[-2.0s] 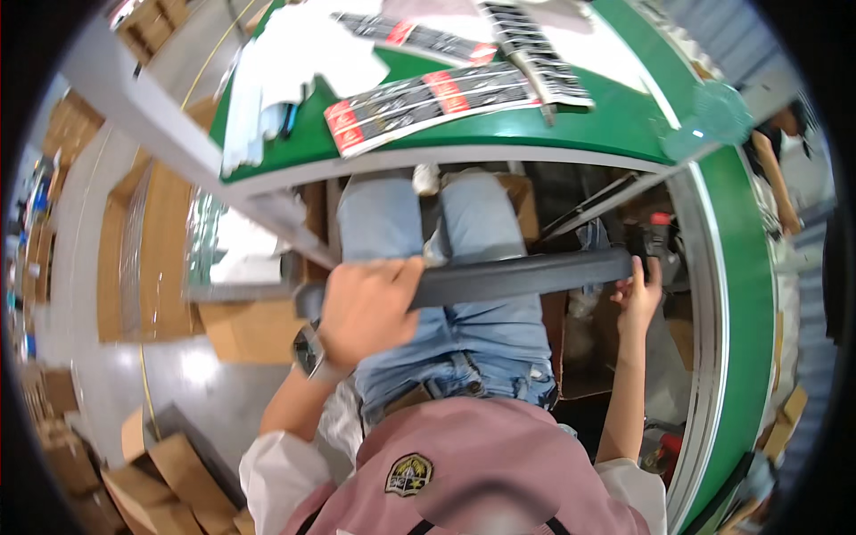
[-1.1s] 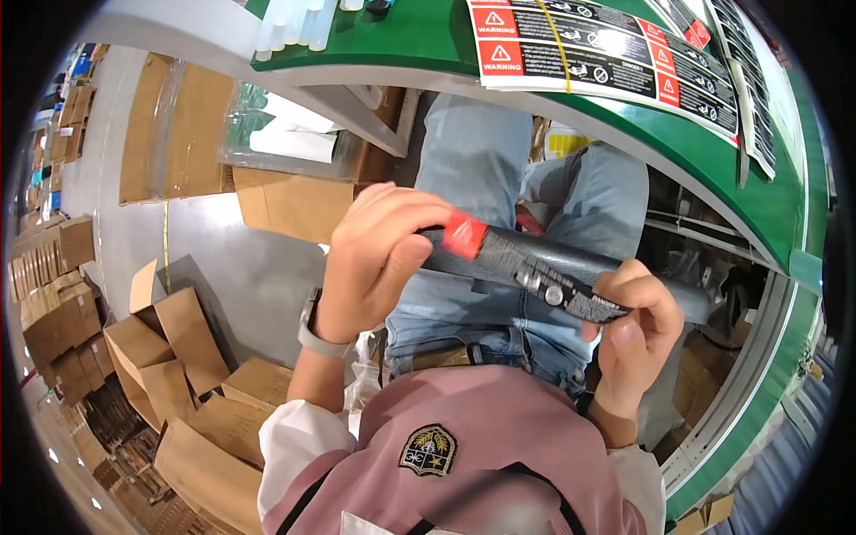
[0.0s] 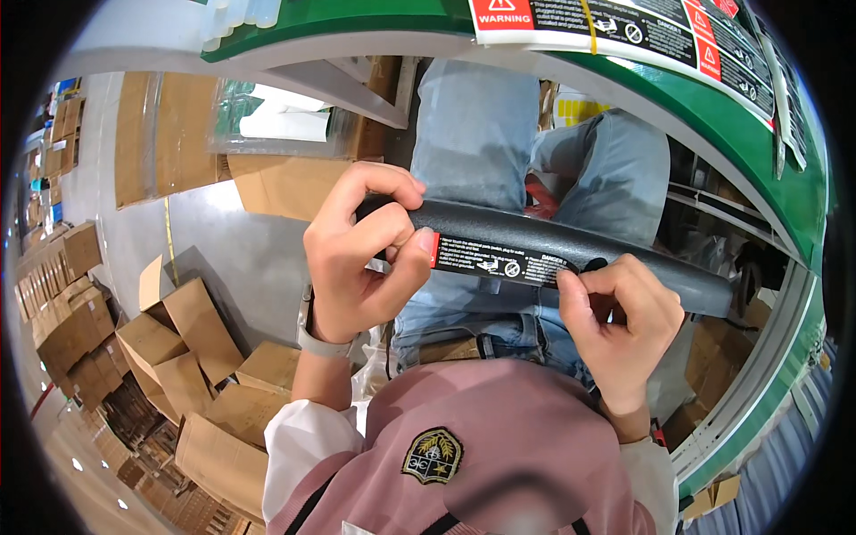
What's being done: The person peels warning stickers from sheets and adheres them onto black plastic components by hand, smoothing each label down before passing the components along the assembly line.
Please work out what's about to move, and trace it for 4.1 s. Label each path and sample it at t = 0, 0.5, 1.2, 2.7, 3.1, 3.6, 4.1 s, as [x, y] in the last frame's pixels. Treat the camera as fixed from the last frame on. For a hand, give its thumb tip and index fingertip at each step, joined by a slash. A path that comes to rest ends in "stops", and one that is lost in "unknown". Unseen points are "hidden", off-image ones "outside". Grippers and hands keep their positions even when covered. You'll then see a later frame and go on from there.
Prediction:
long black plastic housing: [555, 243] [534, 247] [550, 247] [549, 248] [554, 250] [591, 269] [659, 299]
red and black warning sticker: [492, 261] [487, 265] [488, 263] [488, 265] [486, 265] [474, 248] [622, 208]
left hand: [423, 234]/[392, 252] [429, 245]/[364, 260] [416, 231]/[358, 253] [418, 235]/[359, 251] [416, 236]/[356, 251] [397, 220]/[347, 235] [254, 216]/[264, 191]
right hand: [564, 273]/[588, 297] [565, 277]/[588, 297] [563, 275]/[587, 294] [565, 277]/[590, 296] [565, 282]/[602, 303] [662, 292]/[661, 254] [714, 414]/[729, 402]

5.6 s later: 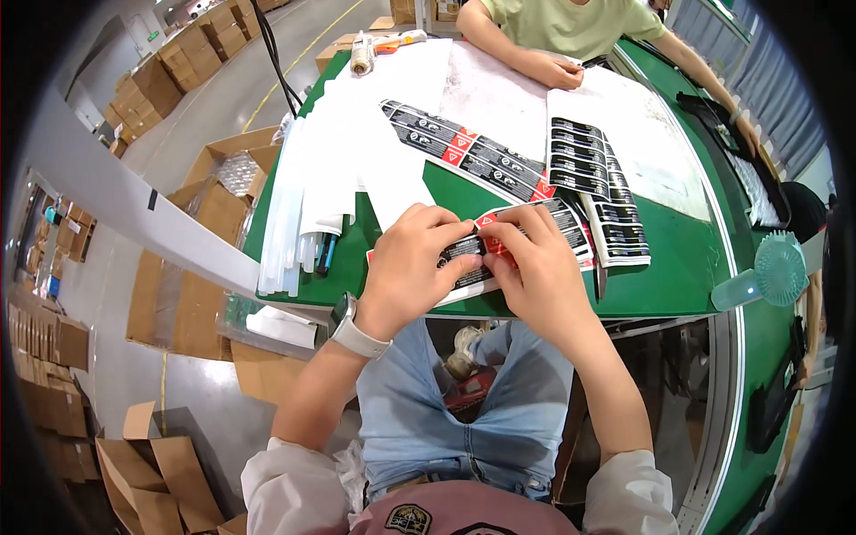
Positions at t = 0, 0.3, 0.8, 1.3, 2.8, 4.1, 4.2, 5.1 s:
long black plastic housing: [752, 508] [752, 508] [752, 508] [752, 508] [748, 491] outside [595, 533] [442, 413]
red and black warning sticker: hidden hidden hidden [528, 250] [758, 503] [561, 479] [598, 477] [421, 417]
left hand: [473, 263]/[470, 228] [475, 266]/[473, 229] [475, 266]/[471, 225] [416, 246]/[442, 230] [467, 305]/[473, 313] [410, 494]/[447, 455] [408, 474]/[432, 433] [352, 408]/[376, 405]
right hand: [496, 255]/[491, 236] [501, 248]/[496, 236] [499, 254]/[494, 238] [496, 254]/[495, 246] [718, 512]/[755, 502] [624, 483]/[634, 488] [603, 457]/[613, 453] [484, 424]/[488, 420]

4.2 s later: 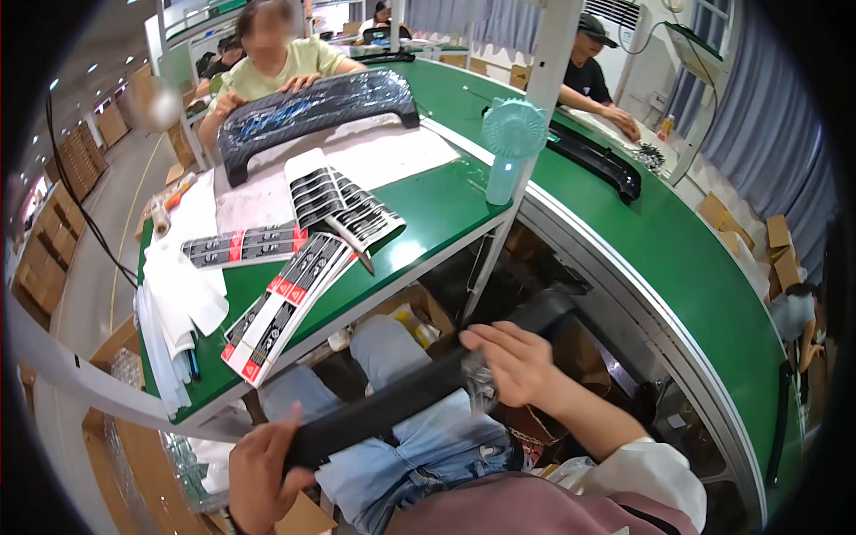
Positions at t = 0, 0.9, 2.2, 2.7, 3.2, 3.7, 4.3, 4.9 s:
long black plastic housing: [415, 395] [295, 416] [320, 418] [320, 426] [342, 424] [352, 424] [355, 421] [410, 397]
red and black warning sticker: [479, 381] [319, 438] [325, 444] [326, 450] [324, 448] [324, 448] [320, 450] [324, 432]
left hand: [326, 477]/[318, 435] [268, 459]/[290, 453] [296, 454]/[290, 465] [302, 459]/[290, 471] [296, 459]/[277, 482] [295, 458]/[277, 481] [288, 456]/[276, 479] [219, 460]/[227, 465]
right hand: [473, 366]/[459, 354] [366, 414]/[364, 409] [359, 419]/[362, 414] [362, 422]/[365, 416] [360, 423]/[362, 417] [356, 423]/[358, 417] [374, 424]/[334, 425] [554, 326]/[536, 310]

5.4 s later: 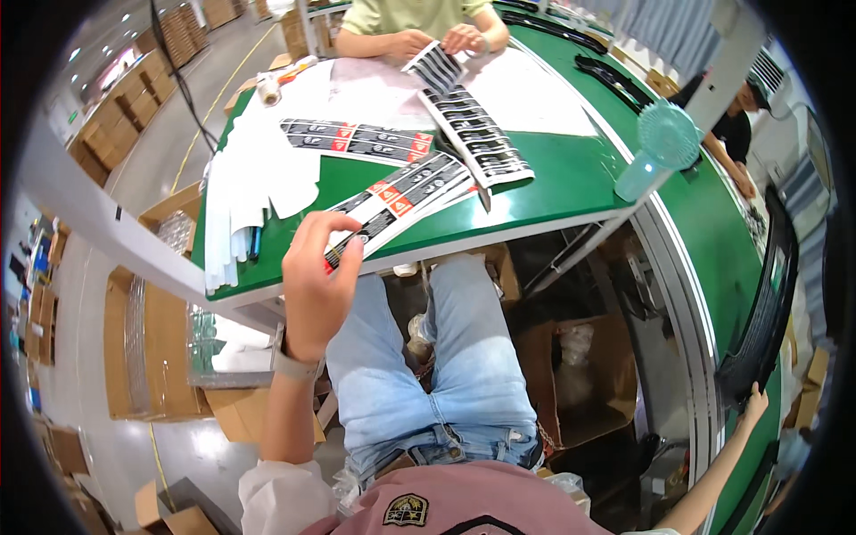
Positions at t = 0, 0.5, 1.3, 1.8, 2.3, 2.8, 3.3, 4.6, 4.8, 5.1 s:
long black plastic housing: [765, 301] [724, 264] [724, 264] [724, 264] [724, 264] hidden hidden hidden hidden hidden
red and black warning sticker: hidden hidden hidden hidden hidden [371, 246] [372, 246] [492, 294] [514, 303] [786, 384]
stack of red and black warning sticker sheets: [395, 203] [386, 214] [379, 234] [378, 227] [381, 226] [386, 224] [388, 224] [390, 218] [374, 222] [374, 222]
yellow rubber band: hidden [337, 265] [290, 287] [278, 267] stops
left hand: [349, 244]/[345, 233] [323, 249]/[327, 237] [279, 313]/[273, 302] [257, 299]/[255, 285] [343, 232]/[349, 207] [360, 239]/[381, 215] [359, 241]/[380, 215] [341, 222]/[367, 215] [310, 217]/[326, 202] [310, 229]/[323, 219]
right hand: [759, 377]/[760, 374] [730, 284]/[736, 267] [389, 253]/[361, 208] [394, 237]/[375, 200] [404, 234]/[398, 208] [407, 234]/[401, 216] [408, 239]/[400, 220] [428, 373]/[430, 362] [571, 319]/[582, 304] [744, 416]/[776, 399]

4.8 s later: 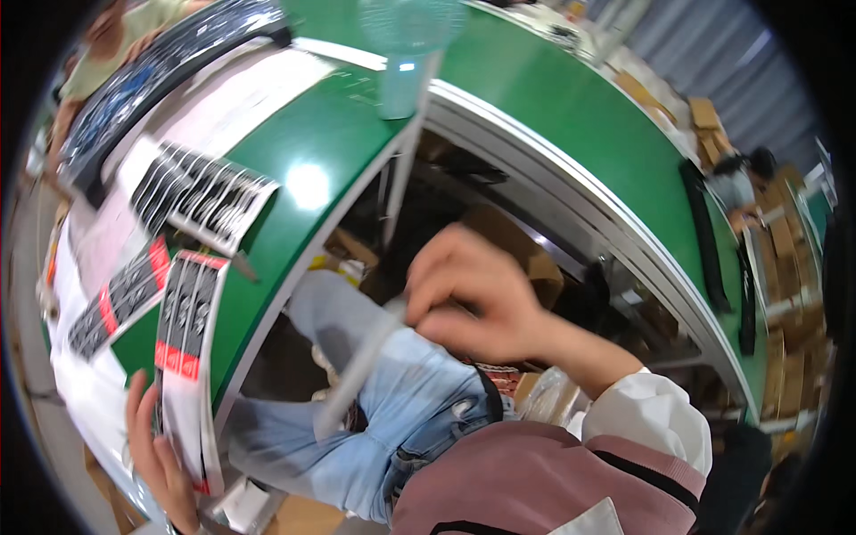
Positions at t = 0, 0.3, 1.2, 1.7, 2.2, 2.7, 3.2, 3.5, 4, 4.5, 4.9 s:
long black plastic housing: [704, 237] [704, 237] [652, 269] [564, 377] [278, 483] [241, 514] [239, 519] [240, 513] [246, 504] [251, 505] [244, 505]
red and black warning sticker: [358, 368] [709, 179] [529, 248] [547, 151] [354, 390] [341, 479] [289, 496] [283, 487] [294, 488] stops
left hand: [152, 430]/[150, 390] [161, 448]/[159, 426] [596, 290]/[590, 272] [384, 456]/[413, 376] [279, 502]/[257, 480] [257, 495]/[252, 483] [268, 512]/[259, 511] [272, 507]/[269, 514] [278, 506]/[274, 517] [284, 504]/[275, 520] [283, 506]/[268, 525]
right hand: [432, 330]/[433, 306] [680, 227]/[706, 198] [573, 358]/[602, 291] [634, 246]/[644, 222] [361, 350]/[339, 354] [326, 436]/[319, 429] [306, 457]/[304, 452] [296, 451]/[298, 446] [314, 452]/[315, 448] stops

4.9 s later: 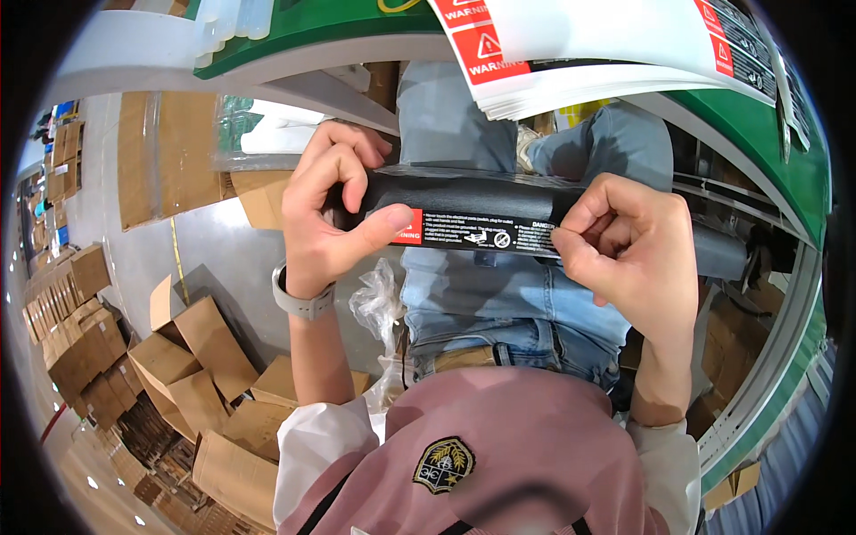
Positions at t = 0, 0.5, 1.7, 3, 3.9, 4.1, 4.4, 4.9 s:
long black plastic housing: [542, 207] [544, 207] [519, 309] [517, 384] [668, 402] [778, 425] [802, 403] [817, 346]
red and black warning sticker: [476, 233] [475, 230] [470, 235] [477, 383] [692, 331] hidden hidden hidden
left hand: [411, 217]/[344, 207] [406, 209]/[347, 203] [369, 252]/[401, 226] [365, 429]/[386, 352] [541, 453]/[587, 169] [740, 369]/[729, 286] [630, 315]/[632, 306] [666, 105]/[655, 81]
right hand: [564, 239]/[577, 239] [559, 234]/[577, 239] [651, 262]/[647, 237] [572, 372]/[589, 326] [705, 433]/[715, 427] [703, 476]/[697, 479] [757, 439]/[747, 444] unknown

